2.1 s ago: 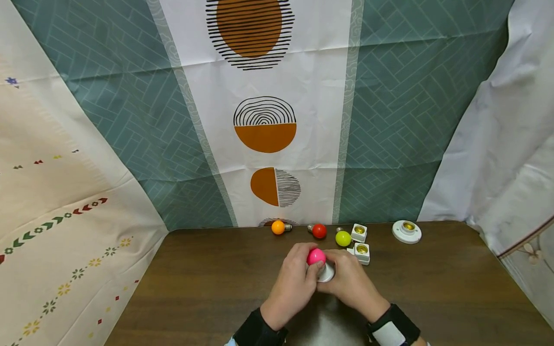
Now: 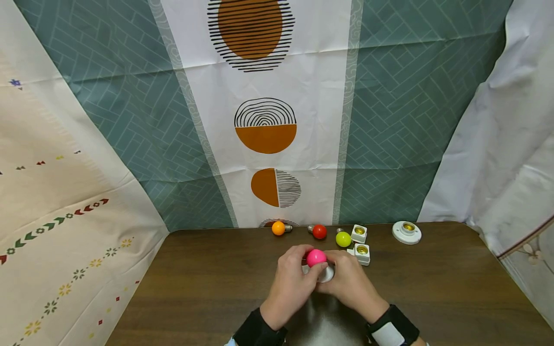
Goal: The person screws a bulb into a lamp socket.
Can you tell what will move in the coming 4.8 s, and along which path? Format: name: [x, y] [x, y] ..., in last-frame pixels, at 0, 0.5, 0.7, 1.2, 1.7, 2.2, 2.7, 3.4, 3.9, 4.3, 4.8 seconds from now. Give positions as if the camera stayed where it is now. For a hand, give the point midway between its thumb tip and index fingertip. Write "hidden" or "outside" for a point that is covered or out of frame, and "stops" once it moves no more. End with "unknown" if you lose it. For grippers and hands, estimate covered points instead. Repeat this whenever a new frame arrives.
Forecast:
left hand: [320, 259] [319, 256] [319, 255] [320, 258] [321, 261] [321, 263] [319, 257] [315, 253] [304, 258] [309, 268] [316, 276]

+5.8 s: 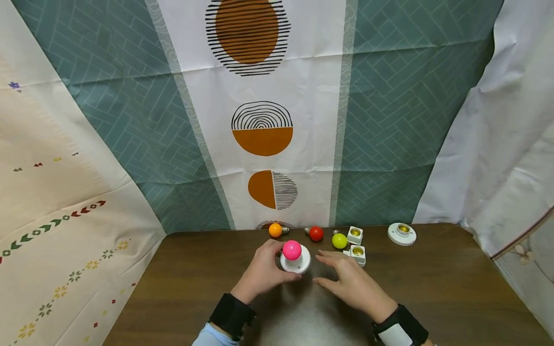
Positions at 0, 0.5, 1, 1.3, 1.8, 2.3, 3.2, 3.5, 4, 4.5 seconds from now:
pink light bulb: [292, 251] [247, 235] [221, 237] [214, 240] stops
round white lamp socket: [296, 261] [253, 244] [227, 246] [221, 247] [222, 249] stops
left hand: [294, 262] [252, 245] [225, 248] [219, 252] [219, 255] [219, 256] [235, 231] [266, 240] [289, 258] [289, 259]
right hand: [311, 270] [318, 267] [314, 270] [314, 271] [313, 271] [313, 271] [314, 267] [316, 264] [326, 255] [388, 224]

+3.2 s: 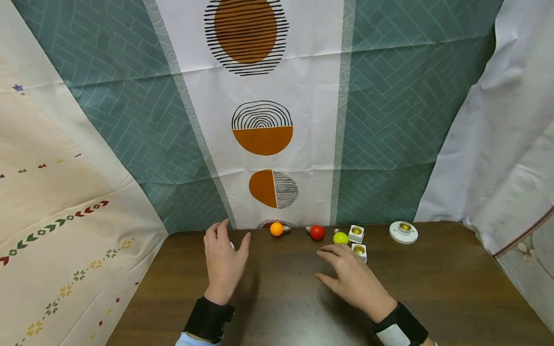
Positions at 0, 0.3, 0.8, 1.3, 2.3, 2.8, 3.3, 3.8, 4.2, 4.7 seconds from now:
round white lamp socket: [403, 232] [403, 232] [403, 232] [403, 232] [398, 230] [396, 229] [366, 230] [336, 253] [326, 259] [322, 268]
left hand: [236, 230] [266, 239] [289, 257] [290, 258] [293, 261] [288, 257] [280, 249] [278, 249] [281, 235] [281, 231]
right hand: [314, 265] [316, 263] [326, 253] [389, 222] [396, 232] [394, 232] [365, 230] [333, 254] [324, 261] [318, 269]

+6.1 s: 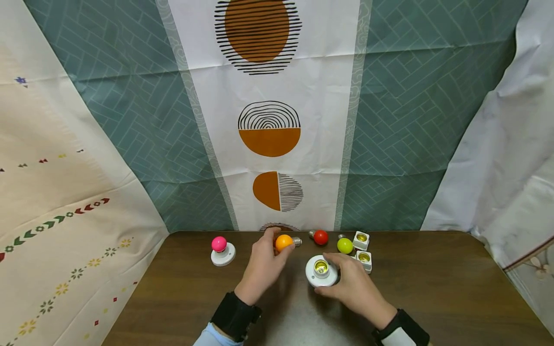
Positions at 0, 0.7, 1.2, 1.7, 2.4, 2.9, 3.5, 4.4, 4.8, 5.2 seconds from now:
orange light bulb: [285, 243] [304, 247] [311, 253] [316, 256] [316, 256] [317, 258] [319, 263] [316, 257] stops
left hand: [286, 239] [307, 245] [314, 254] [320, 258] [321, 258] [319, 258] [320, 261] [319, 258] stops

